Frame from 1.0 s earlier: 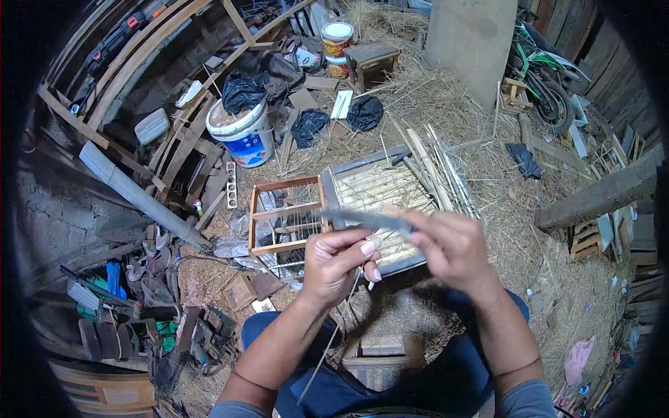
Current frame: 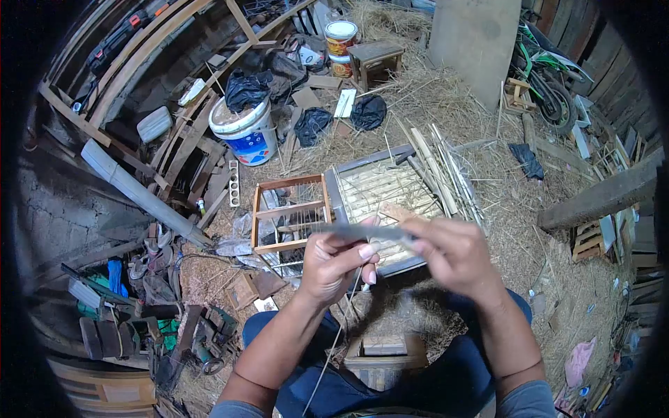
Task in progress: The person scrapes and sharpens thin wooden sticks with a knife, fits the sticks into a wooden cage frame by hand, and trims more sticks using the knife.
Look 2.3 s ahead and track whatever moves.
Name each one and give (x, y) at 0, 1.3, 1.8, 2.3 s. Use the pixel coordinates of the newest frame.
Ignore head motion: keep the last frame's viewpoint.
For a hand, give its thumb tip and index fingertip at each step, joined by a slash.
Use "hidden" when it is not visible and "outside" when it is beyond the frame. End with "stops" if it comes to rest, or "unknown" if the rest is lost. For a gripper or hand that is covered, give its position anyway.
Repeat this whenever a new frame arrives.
knife with black handle: (374, 232) (429, 175) (403, 187) (366, 232)
thin wooden stick: (342, 325) (362, 321) (350, 318) (332, 327)
left hand: (366, 249)/(373, 222) (394, 262)/(400, 256) (384, 254)/(390, 243) (371, 254)/(376, 223)
right hand: (408, 250)/(401, 232) (403, 217)/(407, 226) (391, 228)/(392, 237) (397, 241)/(399, 232)

